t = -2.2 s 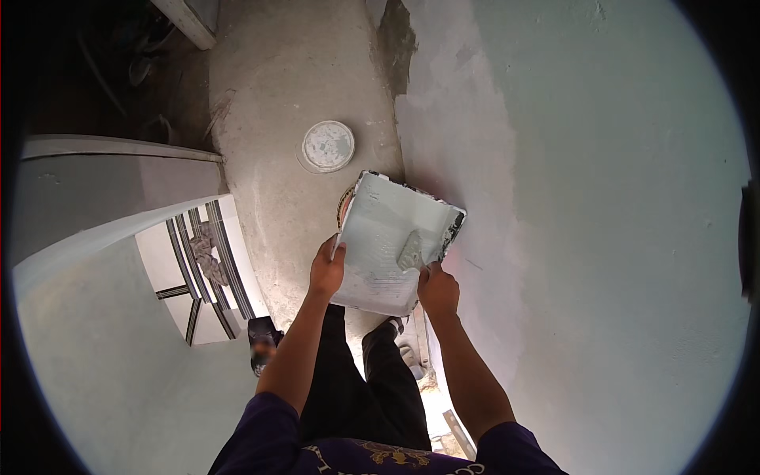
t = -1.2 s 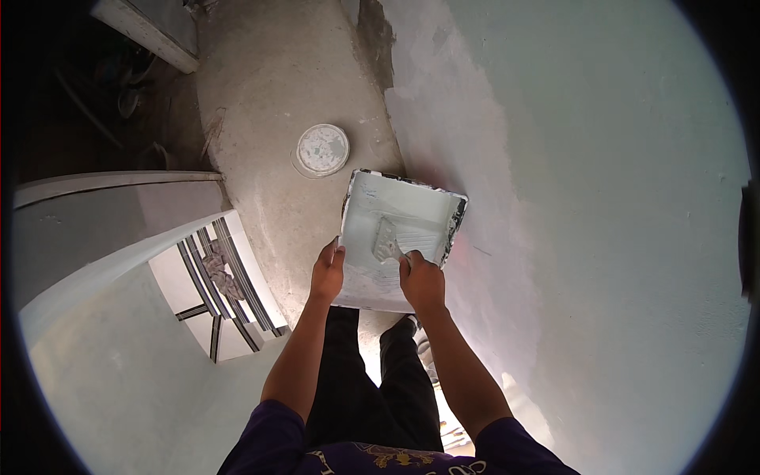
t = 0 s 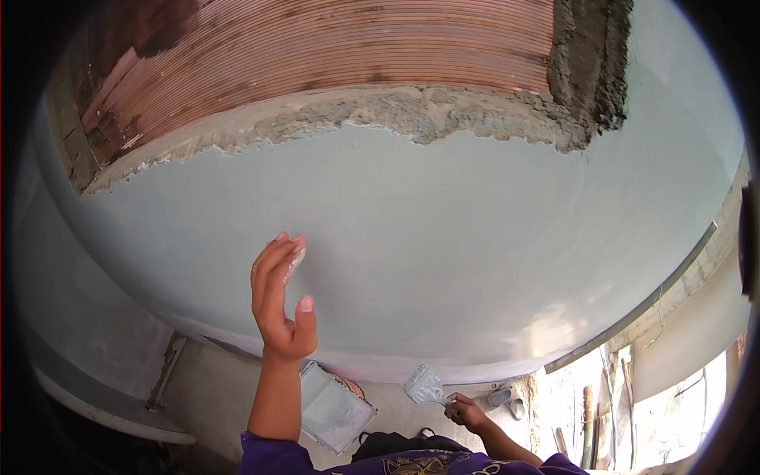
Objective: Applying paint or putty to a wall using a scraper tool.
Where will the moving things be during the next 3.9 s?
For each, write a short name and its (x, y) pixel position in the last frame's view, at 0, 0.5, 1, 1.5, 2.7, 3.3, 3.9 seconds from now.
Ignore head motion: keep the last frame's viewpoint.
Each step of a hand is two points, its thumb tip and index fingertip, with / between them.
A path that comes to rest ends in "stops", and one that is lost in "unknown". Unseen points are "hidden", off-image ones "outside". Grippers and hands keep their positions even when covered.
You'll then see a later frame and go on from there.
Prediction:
wide paint-covered brush: (426, 387) (472, 388) (465, 386) (435, 381) (425, 381) (434, 376) (421, 374)
left hand: (307, 294)/(301, 251) (461, 148)/(433, 91) (428, 172)/(408, 108) (363, 386)/(367, 372) (307, 447)/(307, 447) (311, 456)/(312, 456) (319, 461)/(320, 463)
right hand: (450, 404)/(449, 406) (479, 413)/(473, 414) (461, 411)/(459, 408) (434, 399)/(433, 399) (424, 401)/(424, 399) (431, 393)/(433, 393) (417, 394)/(421, 393)

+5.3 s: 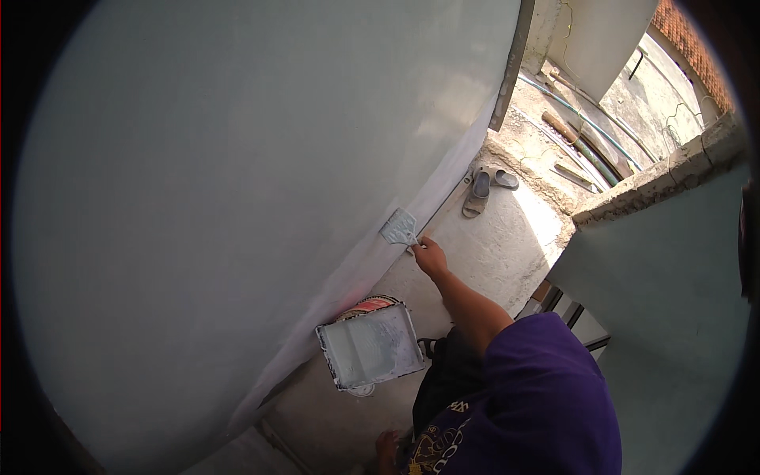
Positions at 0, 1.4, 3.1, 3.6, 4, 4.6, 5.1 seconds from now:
wide paint-covered brush: (401, 229) (403, 221) (401, 230) (408, 235) (400, 218) (407, 214) (410, 212)
left hand: (389, 432)/(394, 430) (405, 422)/(410, 420) (419, 421)/(414, 418) (413, 419)/(416, 418) (421, 430)/(423, 425) (412, 427)/(418, 427) (413, 416)/(415, 414)
right hand: (415, 246)/(419, 246) (420, 237)/(423, 239) (419, 246)/(423, 244) (421, 249)/(425, 252) (417, 235)/(421, 238) (418, 226)/(422, 231) (428, 230)/(429, 236)

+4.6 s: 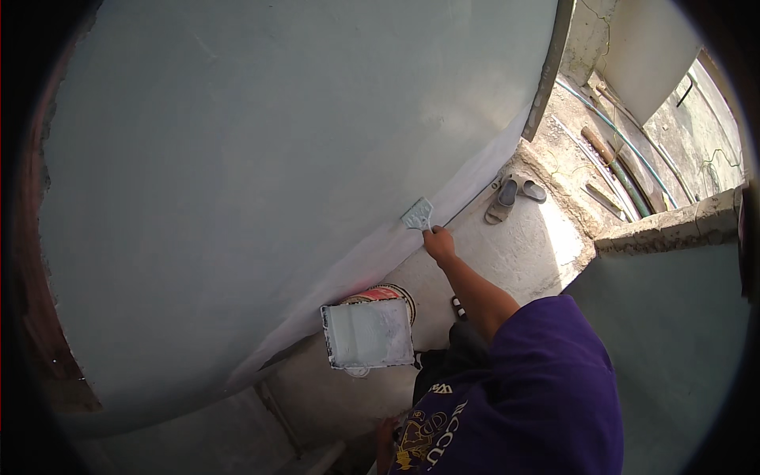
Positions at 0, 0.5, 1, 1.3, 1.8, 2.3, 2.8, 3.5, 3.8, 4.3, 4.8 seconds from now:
wide paint-covered brush: (419, 216) (420, 217) (407, 233) (407, 238) (389, 241) (383, 238) (398, 243) (403, 255) (410, 278) (386, 259) (389, 254)
left hand: (390, 416)/(395, 417) (391, 406)/(395, 404) (394, 418)/(395, 415) (396, 421)/(399, 417) (395, 422)/(397, 419) (392, 425)/(393, 420) (380, 420)/(384, 418) (348, 409)/(352, 410) (346, 408)/(351, 408) (344, 412)/(349, 413) (346, 427)/(347, 424)
right hand: (427, 230)/(432, 235) (434, 236)/(435, 242) (415, 247)/(420, 252) (414, 259)/(418, 259) (403, 263)/(408, 264) (398, 259)/(400, 265) (405, 256)/(410, 265) (410, 271)/(415, 278) (418, 293)/(419, 301) (397, 275)/(401, 284) (394, 265)/(400, 272)

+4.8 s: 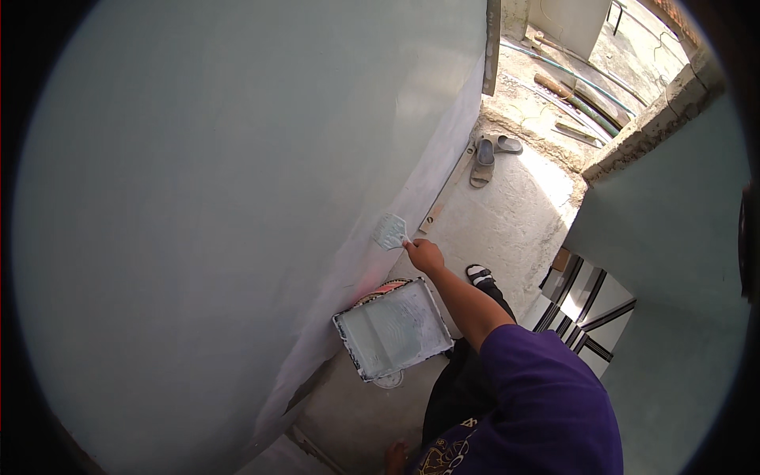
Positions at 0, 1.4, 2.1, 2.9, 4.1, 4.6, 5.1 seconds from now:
wide paint-covered brush: (393, 233) (372, 236) (369, 240) (381, 249) (354, 250) (378, 253) (376, 267)
left hand: (403, 442)/(401, 439) (396, 435)/(401, 435) (398, 434)/(403, 433) (404, 438)/(408, 437) (409, 437)/(414, 437) (411, 438)/(416, 438) (406, 424)/(411, 422)
right hand: (403, 242)/(410, 250) (390, 249)/(395, 257) (384, 251)/(392, 260) (392, 261)/(399, 266) (376, 268)/(382, 277) (390, 263)/(398, 269) (399, 282)/(405, 291)

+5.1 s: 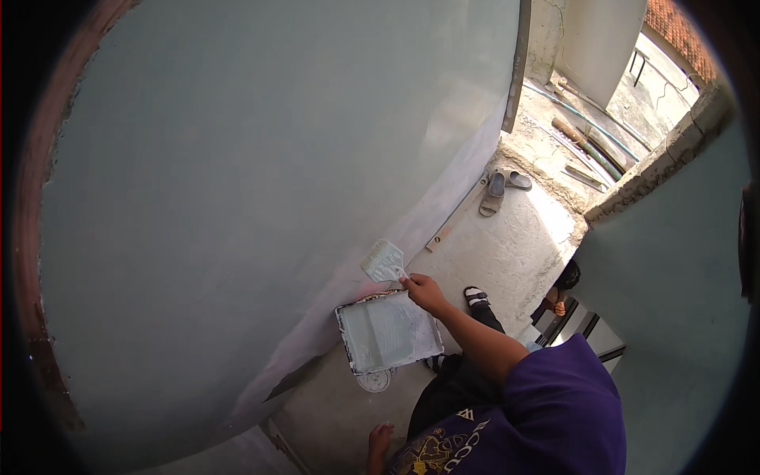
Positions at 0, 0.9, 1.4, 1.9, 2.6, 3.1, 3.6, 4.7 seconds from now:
wide paint-covered brush: (386, 264) (400, 288) (363, 279) (382, 284) (379, 256) (379, 254) (374, 247) (372, 247)
left hand: (387, 424)/(391, 424) (414, 335)/(425, 321) (409, 290)/(415, 293) (411, 298)/(416, 295) (393, 266)/(398, 269) (394, 268)/(401, 270) (391, 265)/(395, 268) (388, 262)/(396, 265)
right hand: (404, 280)/(408, 290) (426, 320)/(430, 321) (403, 213)/(406, 199) outside outside outside unknown

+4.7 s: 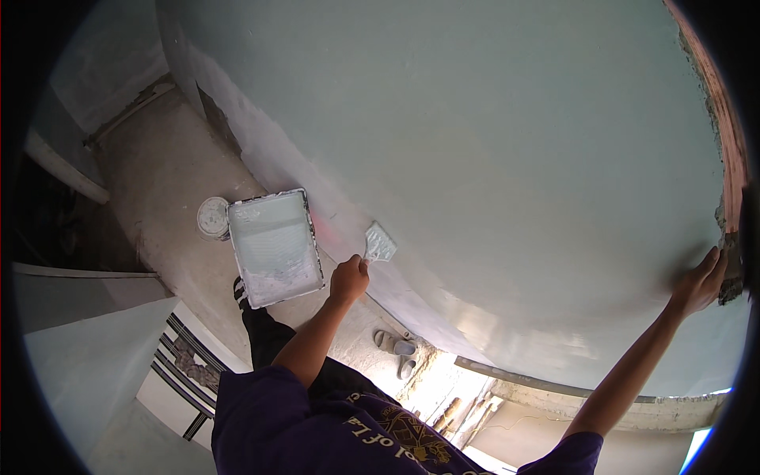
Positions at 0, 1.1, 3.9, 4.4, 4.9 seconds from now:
wide paint-covered brush: (379, 245) (369, 238) (251, 230) (249, 236) (287, 245)
left hand: (362, 261)/(356, 268) (351, 257)/(348, 264) (253, 241)/(258, 250) (250, 253)/(253, 258) (277, 273)/(268, 266)
right hand: (718, 249)/(720, 244) (717, 248)/(722, 245) (343, 325)/(341, 315) (328, 356)/(328, 349) (340, 362)/(340, 357)

